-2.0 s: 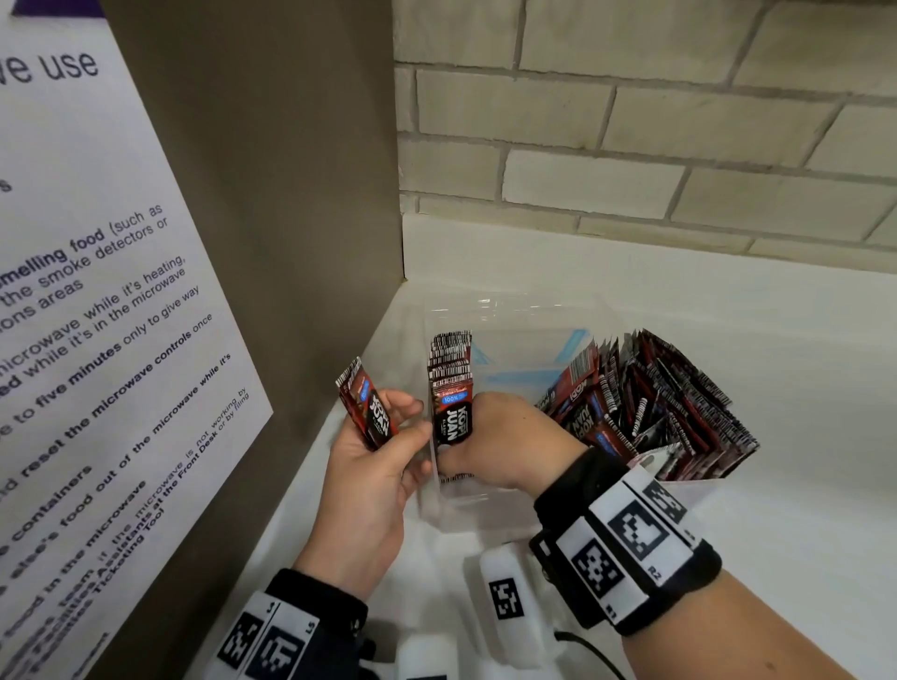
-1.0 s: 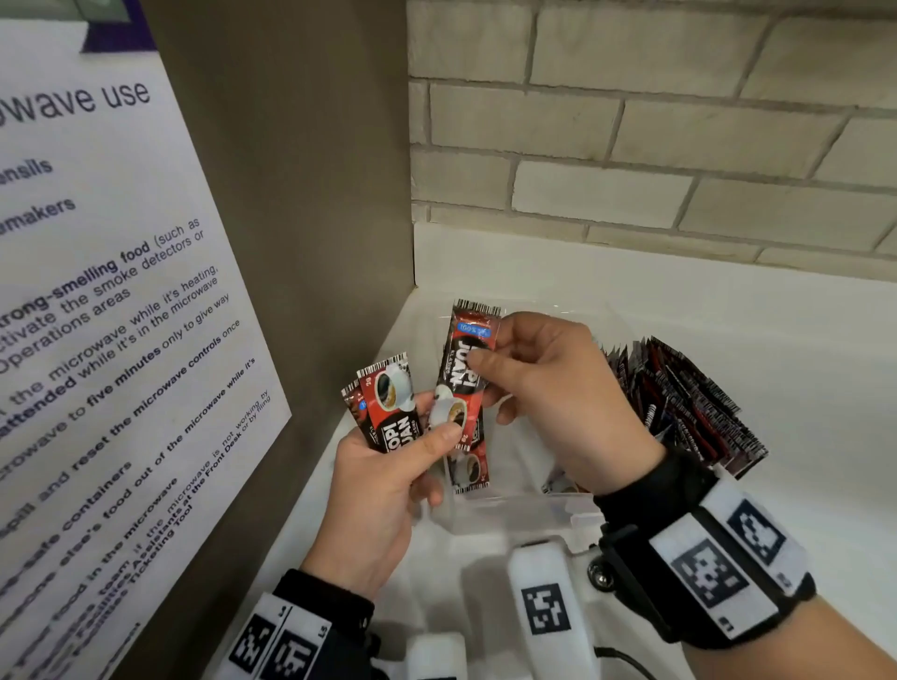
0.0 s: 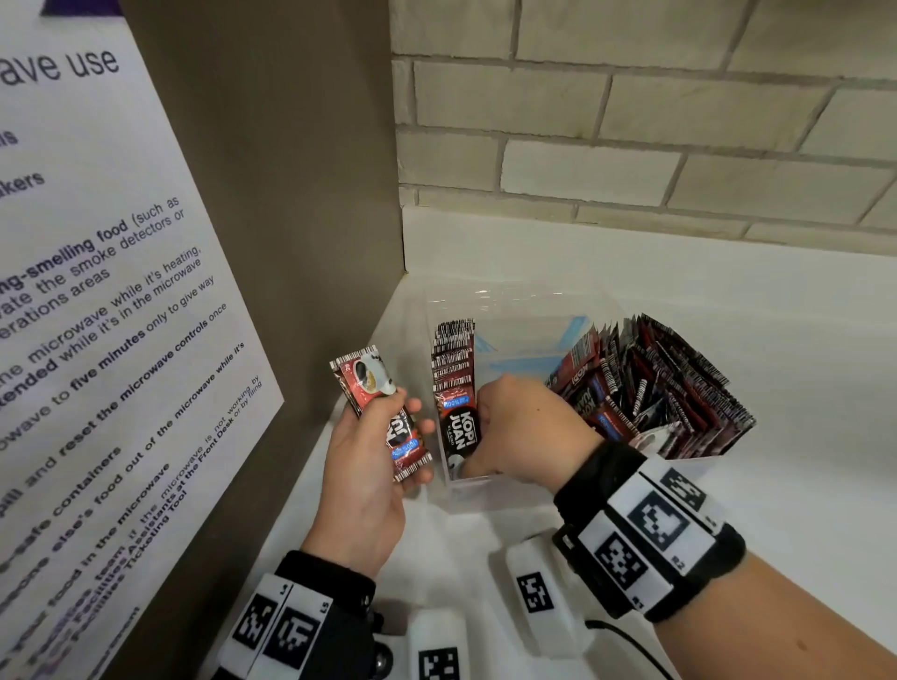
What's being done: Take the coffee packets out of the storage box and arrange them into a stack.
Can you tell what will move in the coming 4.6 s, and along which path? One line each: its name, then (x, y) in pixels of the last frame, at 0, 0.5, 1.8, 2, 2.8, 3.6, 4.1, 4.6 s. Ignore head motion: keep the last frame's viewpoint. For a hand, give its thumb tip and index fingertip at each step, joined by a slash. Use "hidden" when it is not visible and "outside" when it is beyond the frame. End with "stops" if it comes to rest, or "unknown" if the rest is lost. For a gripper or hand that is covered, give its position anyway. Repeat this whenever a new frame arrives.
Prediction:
red and black coffee packet: (385, 415) (394, 411) (453, 387) (465, 397) (461, 428) stops
red and black coffee packet: (354, 391) (354, 389) (363, 404) (368, 406) (379, 396) (387, 395) (386, 395) (389, 383)
left hand: (406, 390)/(404, 381) (409, 394)/(419, 384) (434, 401)/(431, 379) (440, 400)/(442, 385) (387, 398)/(388, 396) (393, 399)/(398, 391) (397, 399)/(400, 391) (402, 403)/(403, 372)
right hand: (461, 466)/(484, 432) (454, 462)/(474, 428) (482, 424)/(489, 376) (452, 432)/(437, 402) (456, 462)/(468, 429) (442, 442)/(464, 396) (448, 444)/(468, 403) (447, 392)/(469, 353)

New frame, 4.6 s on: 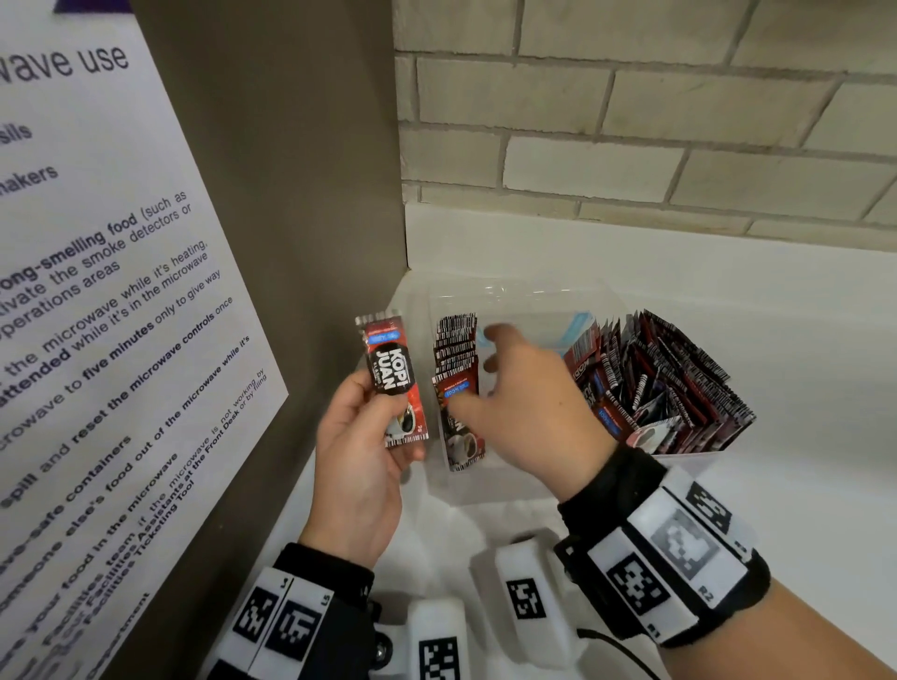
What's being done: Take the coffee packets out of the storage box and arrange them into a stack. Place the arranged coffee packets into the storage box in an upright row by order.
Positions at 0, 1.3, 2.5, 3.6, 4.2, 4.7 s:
red and black coffee packet: (392, 377) (463, 422) (463, 416) (467, 425) stops
left hand: (405, 397)/(405, 367) (451, 425)/(467, 361) (443, 408)/(465, 338) (447, 351)/(409, 277) (585, 402)/(564, 369) (624, 429)/(574, 391)
right hand: (449, 386)/(471, 348) (464, 438)/(471, 411) (448, 443)/(450, 420) (532, 312)/(536, 268) (563, 374)/(568, 316) (571, 370)/(573, 348)

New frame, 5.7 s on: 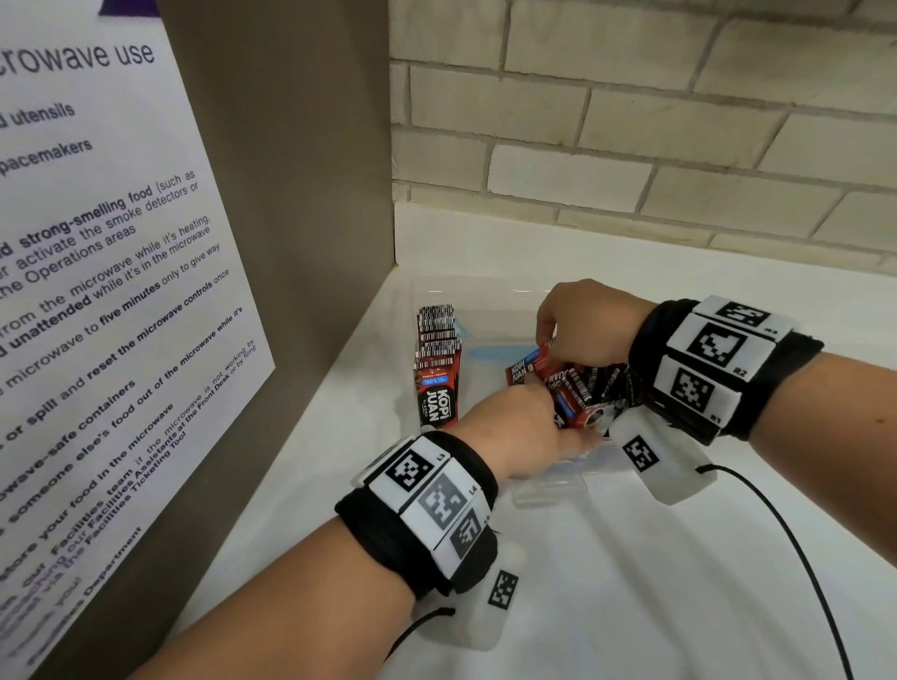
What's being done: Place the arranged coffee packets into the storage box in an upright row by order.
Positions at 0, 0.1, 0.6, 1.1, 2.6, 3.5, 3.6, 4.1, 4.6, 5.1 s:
bunch of red coffee packets: (540, 369) (538, 367) (539, 364) (541, 357) (696, 289) (670, 312) (670, 311) (679, 307) (714, 317) (739, 288)
loose pile of coffee packets: (591, 391) (591, 391) (591, 391) (591, 391) (633, 380) (632, 378) (634, 379) (632, 379) (646, 378) (648, 382)
left hand: (600, 436)/(547, 396) (600, 436)/(545, 396) (597, 436)/(546, 394) (597, 429)/(563, 406) (565, 416)/(560, 371) (579, 426)/(547, 335) (577, 429)/(548, 329) (552, 425)/(538, 336) (606, 437)/(570, 321) (671, 332)/(581, 312)
right hand: (544, 348)/(550, 348) (554, 336)/(553, 337) (559, 342)/(559, 337) (560, 335)/(553, 337) (702, 326)/(726, 295) (670, 347)/(680, 322) (671, 345)/(681, 320) (682, 343)/(693, 316) (712, 349)/(725, 323) (738, 327)/(755, 295)

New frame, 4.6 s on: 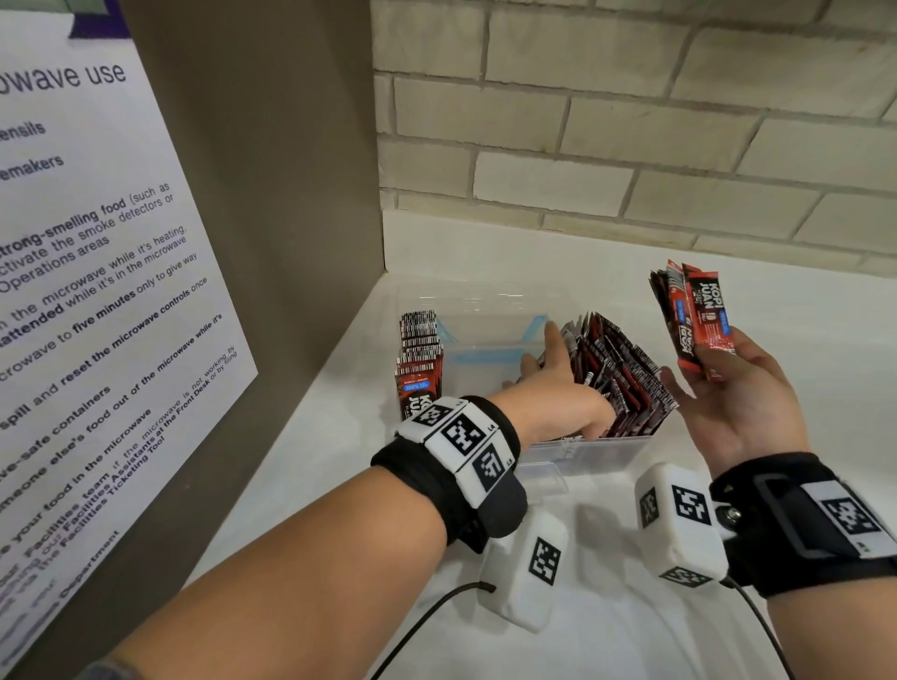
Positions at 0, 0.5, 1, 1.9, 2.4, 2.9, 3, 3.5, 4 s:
bunch of red coffee packets: (692, 318) (714, 289) (720, 287) (727, 271) (501, 319) (432, 371) (435, 378) (388, 371) (388, 379)
left hand: (585, 437)/(552, 323) (644, 333)/(562, 315) (643, 281)/(570, 299) (540, 278)/(552, 291) (545, 291)/(498, 257) (457, 316)/(430, 292) (470, 325)/(441, 295) (420, 337)/(423, 314) (419, 349)/(417, 335)
right hand: (690, 349)/(704, 323) (714, 327)/(731, 295) (719, 327)/(739, 292) (728, 316)/(752, 273) (550, 357)/(538, 298) (419, 442)/(437, 424) (418, 459)/(431, 433) (439, 441)/(452, 392) (497, 400)/(512, 388)

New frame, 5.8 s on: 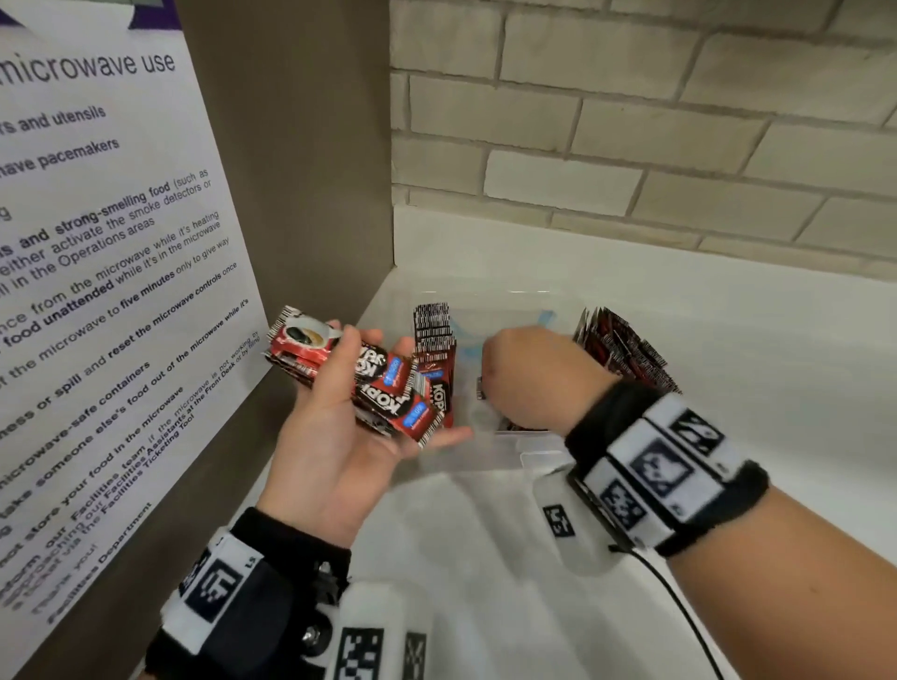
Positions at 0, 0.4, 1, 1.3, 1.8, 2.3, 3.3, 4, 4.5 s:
bunch of red coffee packets: (357, 377) (365, 345) (428, 295) (409, 276) (394, 287) (428, 305) (429, 295) (363, 278) (369, 281)
red and black coffee packet: hidden hidden hidden hidden hidden hidden (472, 255) (446, 403) (436, 392)
red and black coffee packet: hidden hidden hidden hidden hidden hidden (446, 281) (383, 268) (390, 270)
loose pile of coffee packets: (619, 362) (622, 361) (623, 348) (627, 353) (624, 351) (585, 345) stops
left hand: (363, 328)/(384, 329) (392, 310)/(395, 307) (453, 268)/(480, 273) (426, 246)/(452, 247) (429, 262)/(426, 256) (447, 264)/(459, 264) (465, 281)/(481, 277) (399, 255)/(401, 254) (407, 259)/(408, 257)
right hand: (491, 363)/(497, 381) (469, 403)/(483, 396) (508, 415)/(516, 380) (486, 428)/(493, 398) (481, 417)/(527, 366) (481, 339)/(497, 226) (470, 303)/(477, 288) (451, 389)/(443, 377) (442, 387)/(423, 373)

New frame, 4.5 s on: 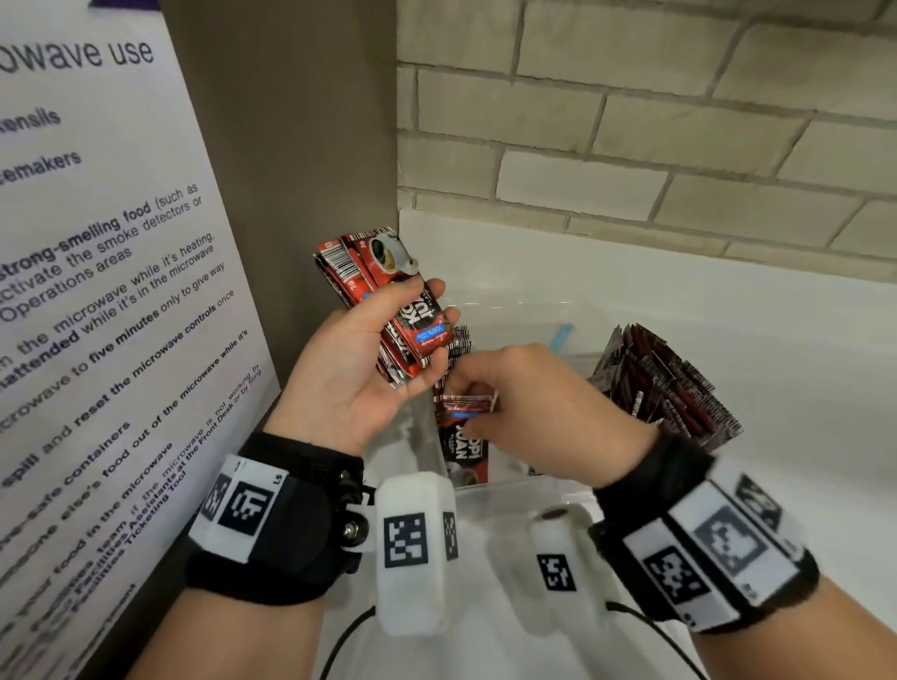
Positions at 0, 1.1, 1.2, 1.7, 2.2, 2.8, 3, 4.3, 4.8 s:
bunch of red coffee packets: (384, 304) (380, 302) (380, 303) (385, 305) (392, 304) (381, 303) (405, 314) (390, 336) (390, 333)
red and black coffee packet: (408, 292) (402, 291) (401, 291) (407, 297) (444, 289) (481, 317) (516, 295) (453, 427) (454, 421)
left hand: (427, 279)/(427, 276) (422, 276)/(421, 274) (421, 278)/(422, 275) (426, 282)/(430, 279) (447, 299)/(444, 291) (444, 299)/(426, 266) (468, 327)/(450, 283) (438, 328)/(428, 312) (439, 329)/(430, 312)
right hand: (466, 421)/(444, 406) (437, 452)/(447, 424) (435, 448)/(451, 413) (431, 458)/(450, 425) (464, 321)/(481, 307) (508, 335)/(508, 331) (527, 295)/(538, 284) (438, 465)/(445, 420) (435, 458)/(449, 415)

